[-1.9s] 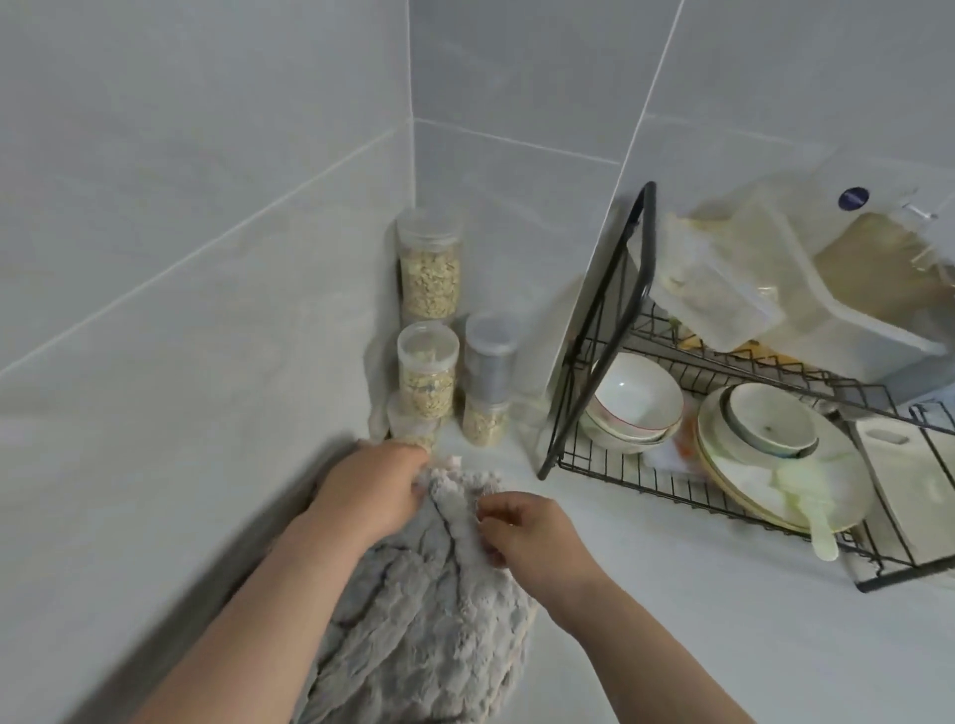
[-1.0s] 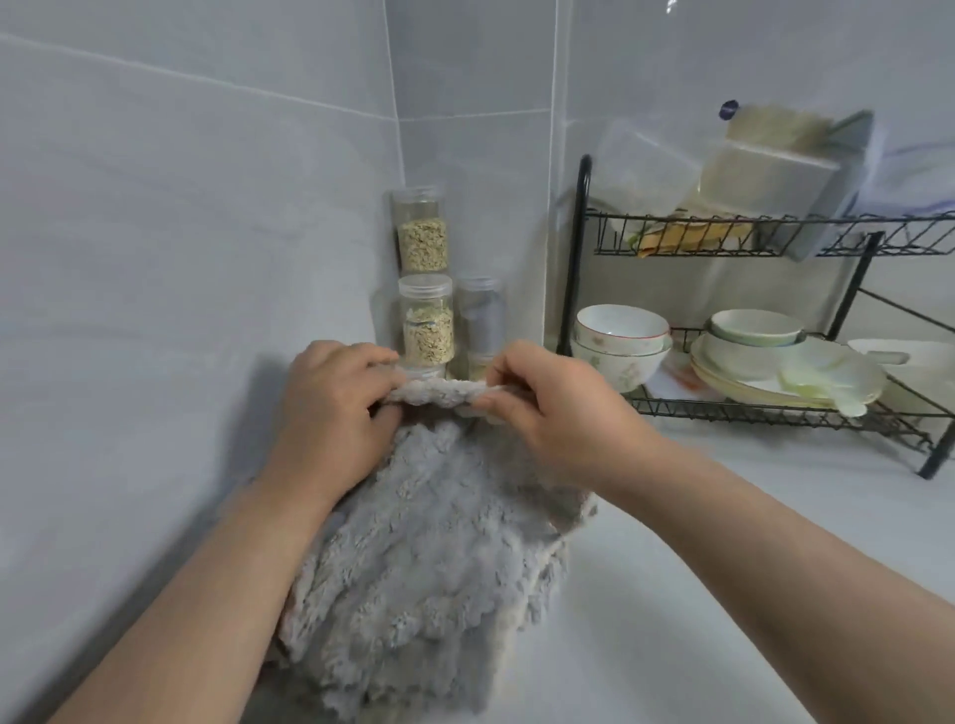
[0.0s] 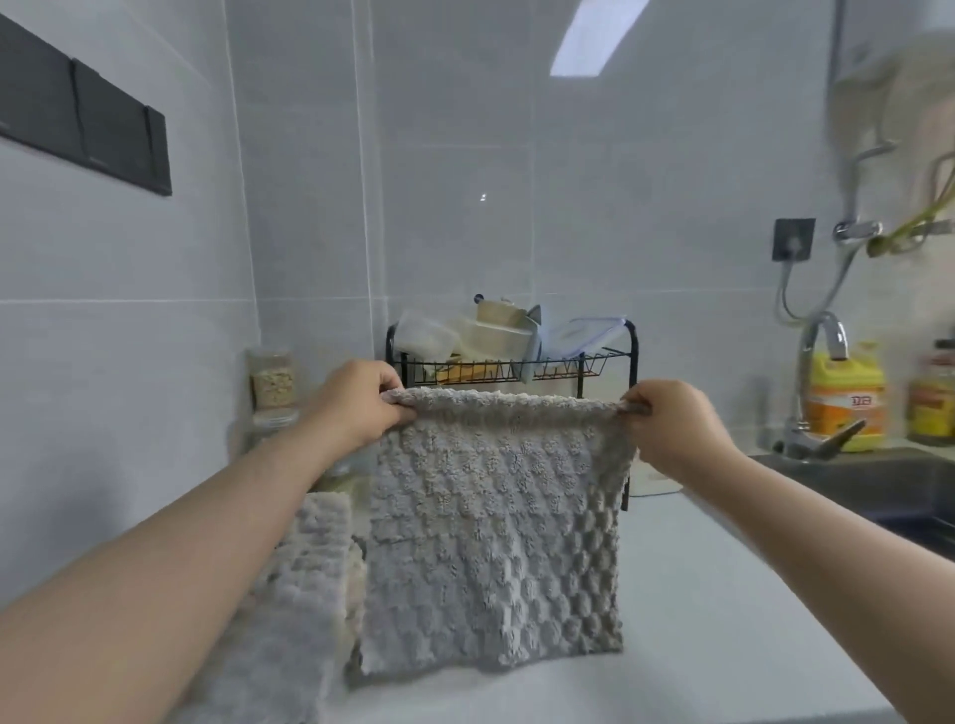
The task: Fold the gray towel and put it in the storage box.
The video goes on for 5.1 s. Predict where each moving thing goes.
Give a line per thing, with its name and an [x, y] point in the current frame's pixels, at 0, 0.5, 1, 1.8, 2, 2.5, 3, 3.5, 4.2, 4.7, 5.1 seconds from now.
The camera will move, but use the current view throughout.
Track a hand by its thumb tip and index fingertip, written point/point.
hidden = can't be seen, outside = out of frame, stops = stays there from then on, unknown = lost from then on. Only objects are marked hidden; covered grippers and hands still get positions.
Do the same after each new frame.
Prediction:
gray textured towel: [492, 530] [561, 487] [541, 617] [542, 617] [543, 633] [544, 607] [559, 637] [551, 643] [553, 650] [552, 644] [558, 642]
left hand: [420, 418]/[406, 408] [459, 502]/[461, 484] [461, 630]/[452, 647] [448, 533]/[450, 522] [436, 532]/[438, 537] [435, 508]/[449, 511] [434, 601]/[450, 601] [423, 678]/[436, 691] [443, 638]/[465, 622] [508, 680]/[479, 592] [507, 679]/[479, 593]
right hand: [634, 415]/[618, 418] [673, 469]/[671, 467] [671, 632]/[659, 638] [606, 524]/[598, 510] [601, 519]/[590, 503] [625, 494]/[614, 492] [691, 605]/[678, 609] [708, 670]/[687, 676] [684, 630]/[681, 633] [645, 582]/[657, 617] [638, 590]/[644, 603]

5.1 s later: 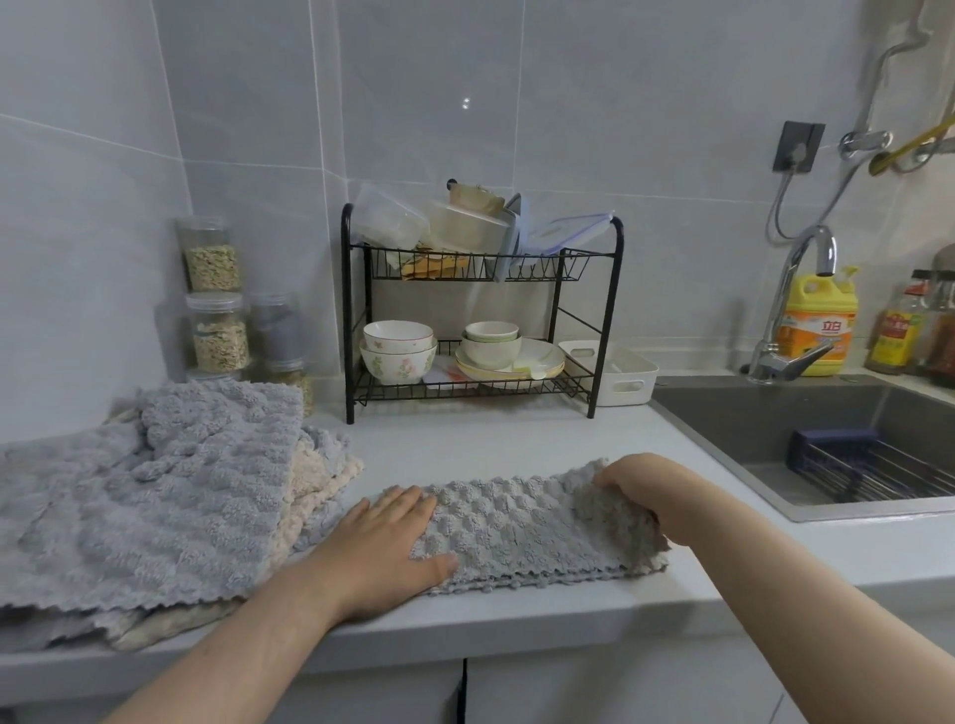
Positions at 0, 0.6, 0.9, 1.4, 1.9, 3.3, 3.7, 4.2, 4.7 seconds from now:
gray textured towel: [515, 530] [530, 527] [565, 530] [580, 518] [501, 539] [511, 515] [482, 469] [498, 477] [492, 492]
left hand: [459, 560]/[437, 485] [469, 537]/[449, 478] [540, 563]/[523, 479] [504, 474]/[497, 457] [362, 498]/[383, 493] [491, 478]/[479, 415] [448, 474]/[458, 449] [459, 481]/[467, 454] [453, 451]/[447, 462]
right hand: [599, 485]/[604, 498] [619, 490]/[614, 454] [635, 494]/[629, 456] [652, 428]/[651, 392] [490, 456]/[498, 441] [540, 500]/[542, 478] [545, 438]/[532, 470] [534, 486]/[531, 452] [549, 446]/[526, 469]

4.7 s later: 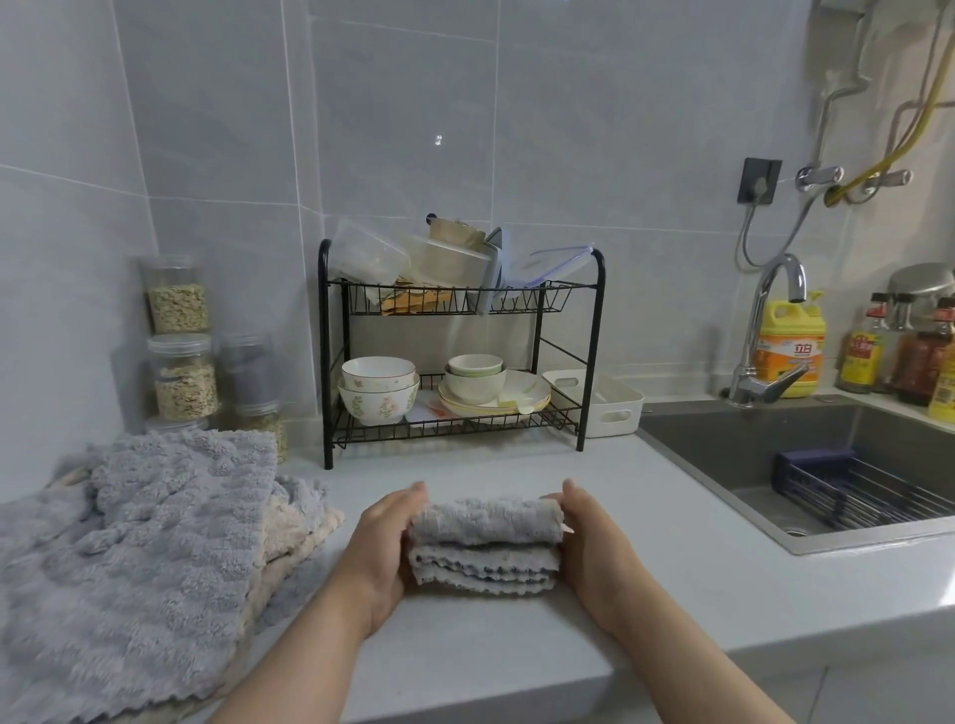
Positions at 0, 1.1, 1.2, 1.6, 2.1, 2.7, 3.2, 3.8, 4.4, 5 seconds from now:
gray textured towel: [486, 543] [486, 524] [487, 524] [488, 533] [538, 425] outside outside outside outside outside
left hand: [443, 499]/[437, 512] [444, 523]/[439, 495] [447, 521]/[437, 498] [447, 534]/[435, 501] [487, 412]/[481, 387] outside/[953, 259] outside outside outside outside
right hand: [545, 490]/[521, 515] [523, 520]/[530, 496] [523, 523]/[529, 497] [537, 541]/[530, 502] [596, 411]/[583, 383] outside unknown

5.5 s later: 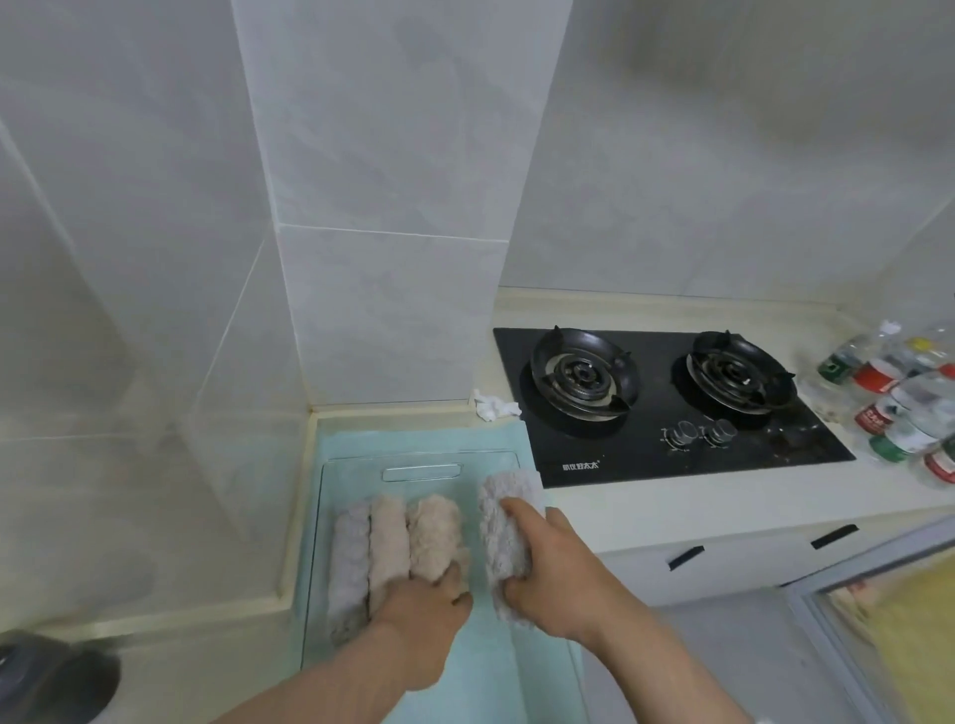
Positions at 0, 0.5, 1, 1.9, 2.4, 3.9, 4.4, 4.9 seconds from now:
gray textured towel: [507, 540] [478, 542] [466, 555] [460, 557] [470, 620] hidden hidden hidden
left hand: [433, 636]/[466, 582] [392, 644]/[433, 602] [363, 637]/[393, 594] [297, 586]/[304, 570] [97, 634]/[146, 613] unknown
right hand: [503, 574]/[501, 491] [461, 606]/[461, 533] [472, 546]/[472, 524] [458, 508]/[465, 512] [404, 487]/[383, 469] unknown

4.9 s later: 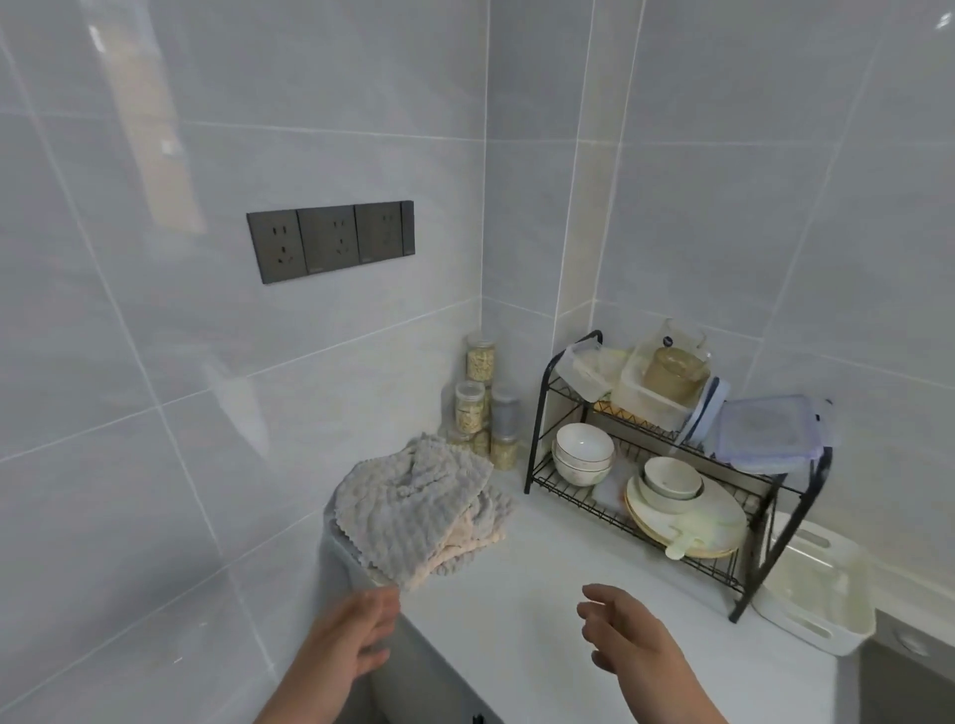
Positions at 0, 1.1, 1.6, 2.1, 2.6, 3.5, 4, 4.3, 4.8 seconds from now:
gray textured towel: [410, 505] [439, 509] [416, 513] [399, 559] [483, 606] [513, 637] [531, 630] [540, 637] [570, 640]
left hand: [373, 600]/[395, 599] [445, 451]/[457, 433] [431, 452]/[437, 451] [379, 453]/[378, 464] [479, 470]/[483, 475] [445, 625]/[436, 631] [472, 666]/[524, 597] [513, 632]/[509, 609] [550, 527]/[544, 525]
right hand: [589, 629]/[579, 605] [477, 461]/[482, 459] [488, 459]/[482, 461] [493, 517]/[493, 516] [623, 582]/[622, 581] outside [541, 689]/[591, 657] [541, 669]/[590, 674] [676, 610]/[677, 603]

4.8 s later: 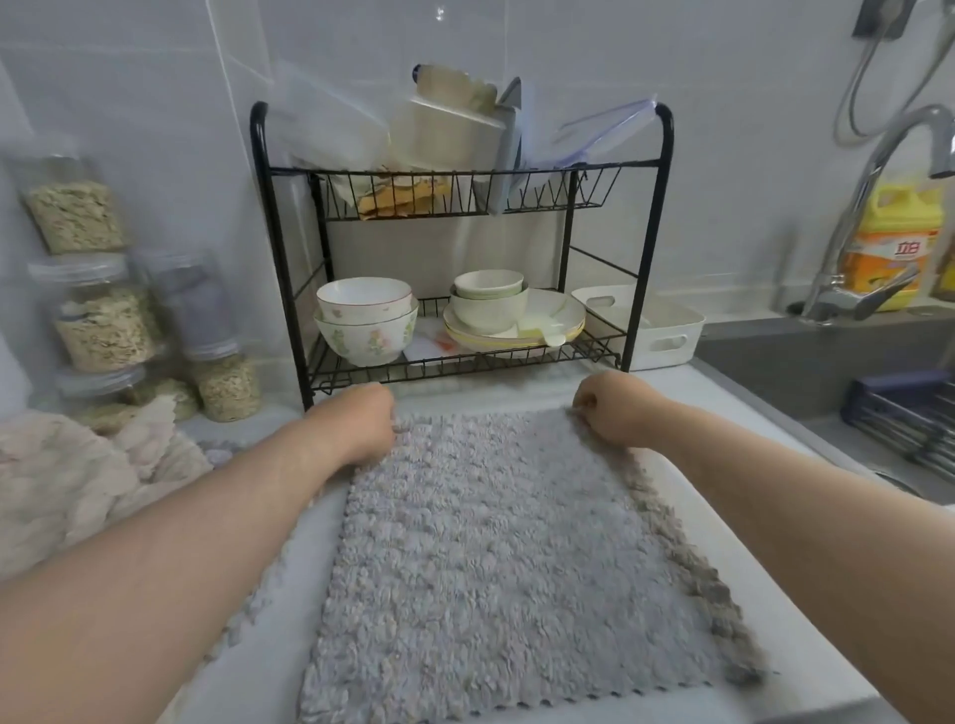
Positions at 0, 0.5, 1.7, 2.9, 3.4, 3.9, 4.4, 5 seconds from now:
gray textured towel: [507, 552] [519, 554] [524, 622] [617, 563] [622, 571] [559, 577] [539, 586] [530, 582]
left hand: [386, 429]/[376, 431] [347, 464]/[357, 461] [346, 666]/[371, 645] [625, 673]/[559, 501] [332, 540]/[357, 491] [325, 545]/[356, 497] [420, 526]/[427, 461] [550, 521]/[516, 520]
right hand: [588, 408]/[578, 407] [666, 431]/[662, 434] [762, 582]/[771, 582] [732, 499]/[723, 429] [673, 423]/[654, 392] [457, 542]/[477, 570] [579, 501]/[548, 468] [574, 556]/[580, 472]

